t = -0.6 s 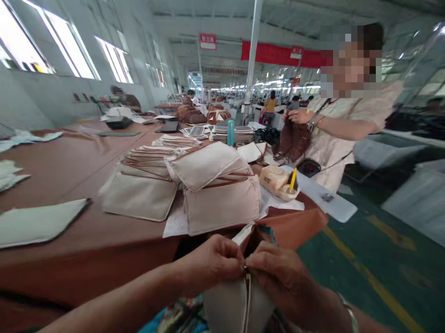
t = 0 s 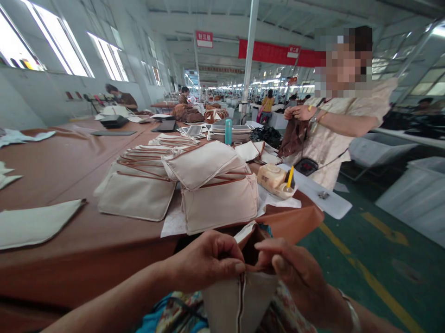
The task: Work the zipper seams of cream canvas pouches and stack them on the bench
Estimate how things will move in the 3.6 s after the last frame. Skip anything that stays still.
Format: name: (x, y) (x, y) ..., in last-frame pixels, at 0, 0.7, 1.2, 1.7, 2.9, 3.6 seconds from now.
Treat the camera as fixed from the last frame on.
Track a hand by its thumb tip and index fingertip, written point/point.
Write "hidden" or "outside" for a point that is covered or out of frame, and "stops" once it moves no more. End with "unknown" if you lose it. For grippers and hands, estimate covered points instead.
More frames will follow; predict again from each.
cream canvas pouch with brown trim: (238, 296) (234, 286) (225, 284) (228, 285) (233, 300) (237, 301)
left hand: (251, 270)/(240, 275) (244, 263)/(232, 269) (233, 236)/(230, 273) unknown
right hand: (273, 260)/(256, 251) (250, 240)/(255, 266) (240, 261)/(258, 272) (241, 230)/(244, 254) (266, 274)/(257, 283) (254, 272)/(268, 284)

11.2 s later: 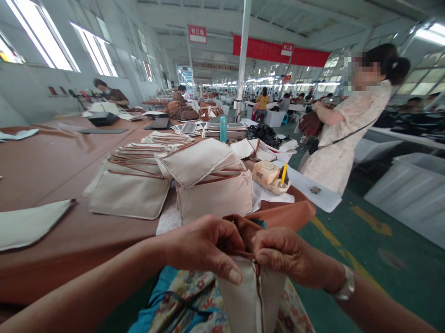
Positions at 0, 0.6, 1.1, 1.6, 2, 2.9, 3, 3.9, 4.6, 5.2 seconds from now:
cream canvas pouch with brown trim: (252, 294) (242, 274) (225, 223) (248, 134) (246, 150) stops
cream canvas pouch with brown trim: (216, 198) (216, 198) (216, 198) (216, 198) (214, 198) (204, 223) (198, 233) (217, 279) (227, 275) (225, 278)
left hand: (248, 281)/(243, 266) (251, 249)/(229, 261) unknown
right hand: (258, 258)/(268, 272) (251, 247)/(258, 262) (235, 187)/(225, 195) (250, 135)/(252, 132) (238, 184)/(241, 180) (232, 178)/(233, 174) (230, 179)/(231, 175) (236, 238)/(235, 239) (243, 232)/(244, 243) (225, 257)/(228, 251)

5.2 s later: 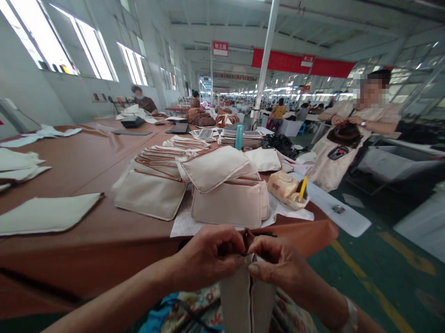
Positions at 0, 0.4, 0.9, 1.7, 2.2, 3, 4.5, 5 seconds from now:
cream canvas pouch with brown trim: (247, 296) (246, 304) (247, 310) (248, 306) (249, 305) (252, 305) (257, 316) (257, 314)
left hand: (241, 262)/(242, 261) (240, 258)/(240, 264) (240, 265)/(242, 267) (260, 276)/(247, 277) (259, 271)/(252, 274) (258, 269)/(254, 276) (267, 276)/(255, 283) (262, 268)/(249, 286)
right hand: (250, 273)/(250, 266) (249, 271)/(250, 269) (259, 283)/(260, 281) (260, 243)/(261, 264) (255, 268)/(260, 268) (264, 267)/(260, 266) (270, 274)/(275, 288) (269, 279)/(278, 292)

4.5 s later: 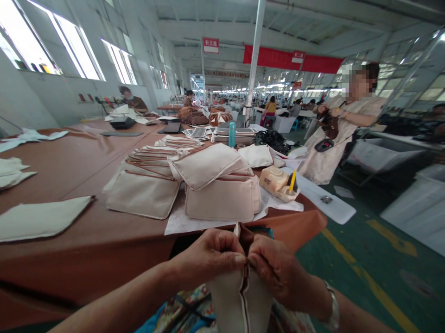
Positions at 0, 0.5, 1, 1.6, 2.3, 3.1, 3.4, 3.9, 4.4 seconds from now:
cream canvas pouch with brown trim: (241, 296) (239, 293) (257, 284) (233, 285) (232, 278) (246, 266) (247, 270) (248, 272) (247, 277)
left hand: (248, 259)/(239, 268) (241, 251)/(234, 270) (234, 270)/(219, 264) (217, 240)/(206, 247) (240, 274)/(233, 247) (252, 233)/(245, 241) (243, 237)/(244, 241) (249, 239)/(247, 245) (246, 247)/(249, 253)
right hand: (253, 258)/(258, 271) (250, 262)/(260, 273) (274, 235)/(281, 249) (259, 266)/(243, 250) (246, 243)/(246, 242) (250, 227)/(253, 240) (246, 237)/(254, 239) (253, 236)/(254, 241) (256, 244)/(256, 248)

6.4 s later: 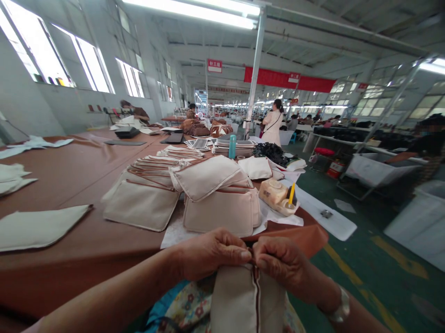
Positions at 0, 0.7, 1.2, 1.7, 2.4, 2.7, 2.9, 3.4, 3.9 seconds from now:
cream canvas pouch with brown trim: (248, 298) (246, 294) (232, 233) (255, 159) (256, 166) stops
cream canvas pouch with brown trim: (208, 177) (208, 177) (208, 177) (207, 175) (204, 157) (208, 190) (216, 258) (222, 288) (222, 285)
left hand: (254, 258)/(236, 268) (253, 257)/(231, 277) unknown
right hand: (258, 259)/(263, 273) (255, 257)/(259, 268) (250, 197)/(241, 201) (251, 164)/(252, 164) (223, 213)/(217, 205) (233, 196)/(227, 191) (248, 212)/(238, 201) (240, 259)/(241, 262) (241, 246)/(238, 262)

